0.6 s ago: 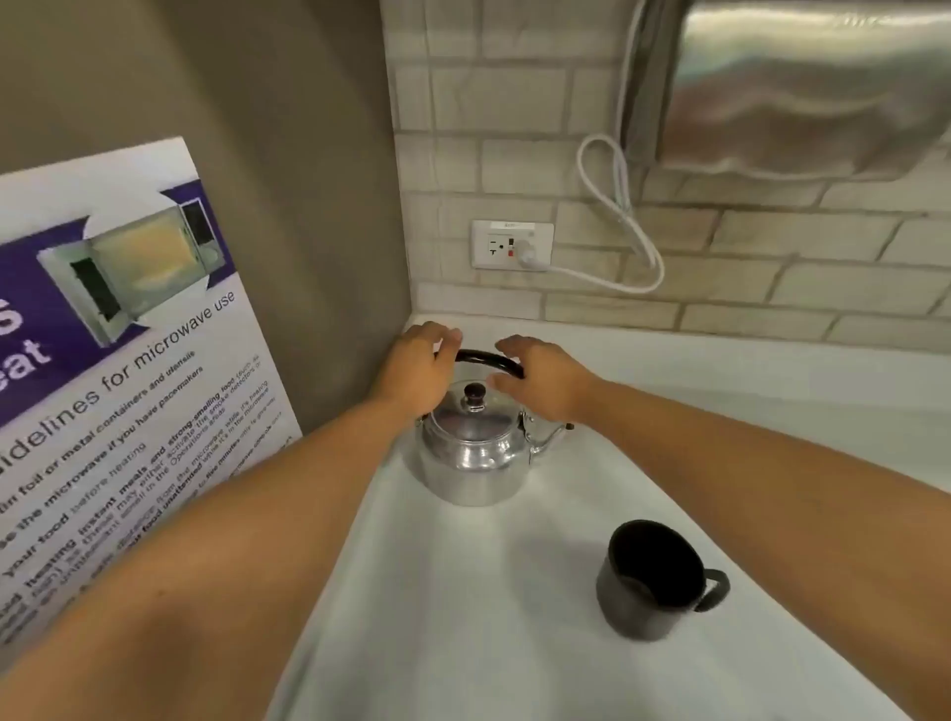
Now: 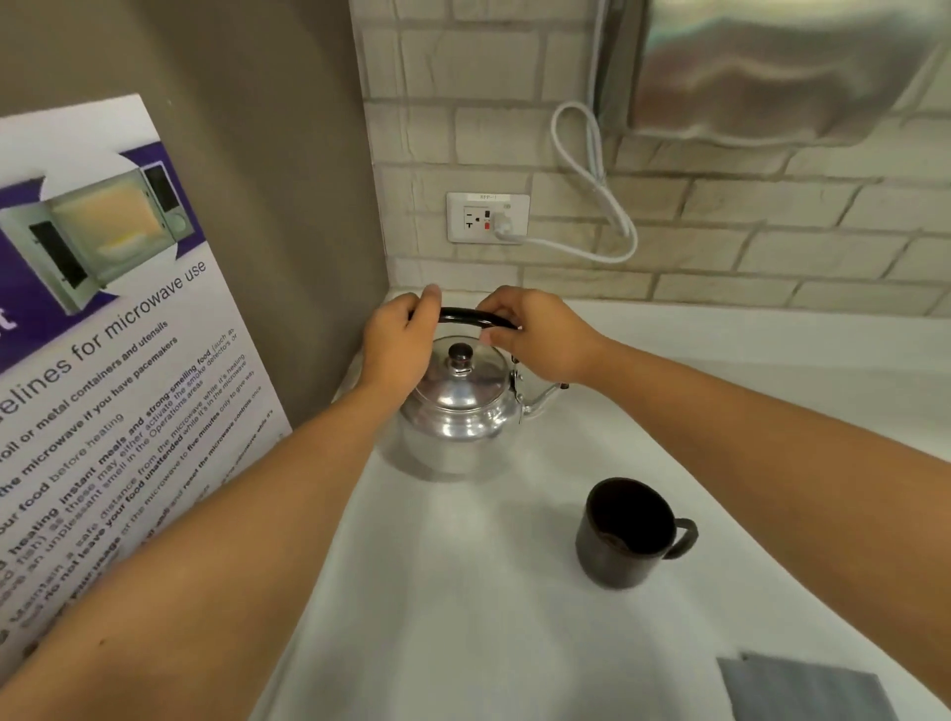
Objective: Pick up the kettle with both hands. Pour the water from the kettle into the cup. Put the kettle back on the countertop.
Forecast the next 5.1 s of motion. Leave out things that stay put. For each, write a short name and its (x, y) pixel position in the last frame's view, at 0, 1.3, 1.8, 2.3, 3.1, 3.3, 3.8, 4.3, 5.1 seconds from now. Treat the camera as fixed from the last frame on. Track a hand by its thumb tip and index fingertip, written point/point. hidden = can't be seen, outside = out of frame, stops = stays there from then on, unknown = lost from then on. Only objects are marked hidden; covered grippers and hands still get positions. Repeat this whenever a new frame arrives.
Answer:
silver kettle with black handle: (461, 407) (494, 501) (507, 485) (501, 481) (499, 488) (493, 502) (473, 471) (448, 452) (448, 425)
left hand: (434, 287)/(420, 334) (521, 347)/(487, 388) (560, 334)/(520, 370) (559, 326)/(517, 364) (541, 330)/(505, 369) (512, 340)/(483, 379) (433, 323)/(417, 354) (418, 331)/(402, 356) (414, 323)/(418, 339)
right hand: (483, 332)/(477, 314) (690, 527)/(699, 561) (686, 521)/(689, 553) (686, 518)/(692, 554) (688, 520)/(686, 555) (688, 520)/(687, 558) (689, 516)/(691, 551) (557, 393)/(540, 367) (482, 342)/(470, 322)

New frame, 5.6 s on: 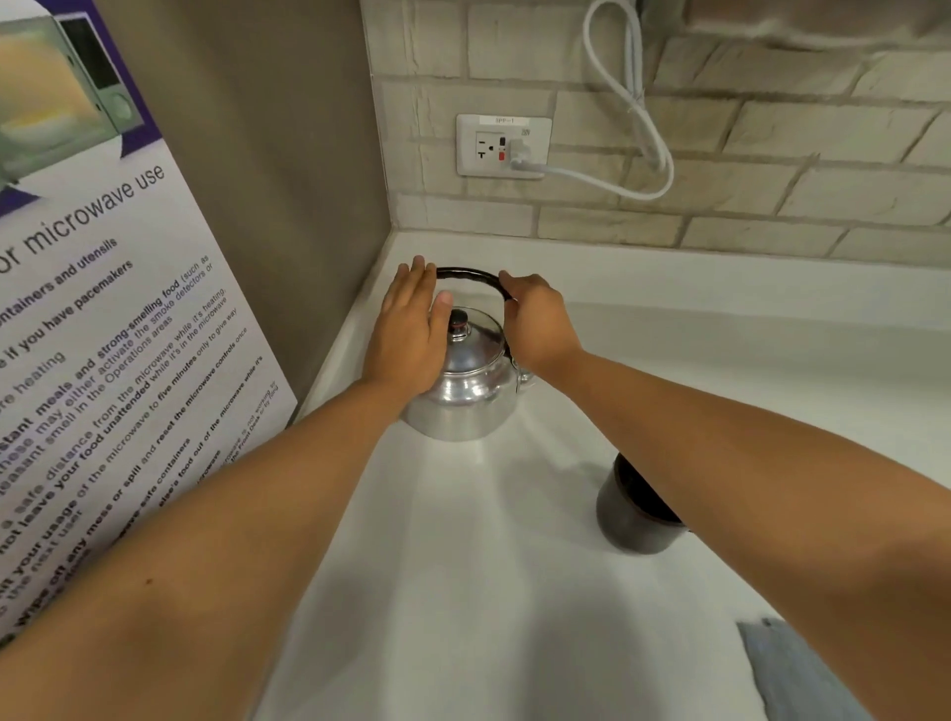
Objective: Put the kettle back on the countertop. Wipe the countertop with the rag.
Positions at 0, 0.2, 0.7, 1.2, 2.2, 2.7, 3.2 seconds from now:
gray rag: (802, 684) (802, 684) (802, 684) (799, 687) (559, 663) (507, 529) (815, 678)
left hand: (441, 292)/(428, 264) (445, 290)/(434, 280) (462, 287)/(449, 265) (587, 648)/(550, 560) (472, 623)/(470, 561) (467, 637)/(468, 567) (550, 647)/(521, 561)
right hand: (518, 307)/(502, 278) (518, 310)/(503, 292) (565, 293)/(553, 271) (825, 696)/(796, 626) outside/(544, 622) (483, 559)/(492, 495) outside/(819, 639)

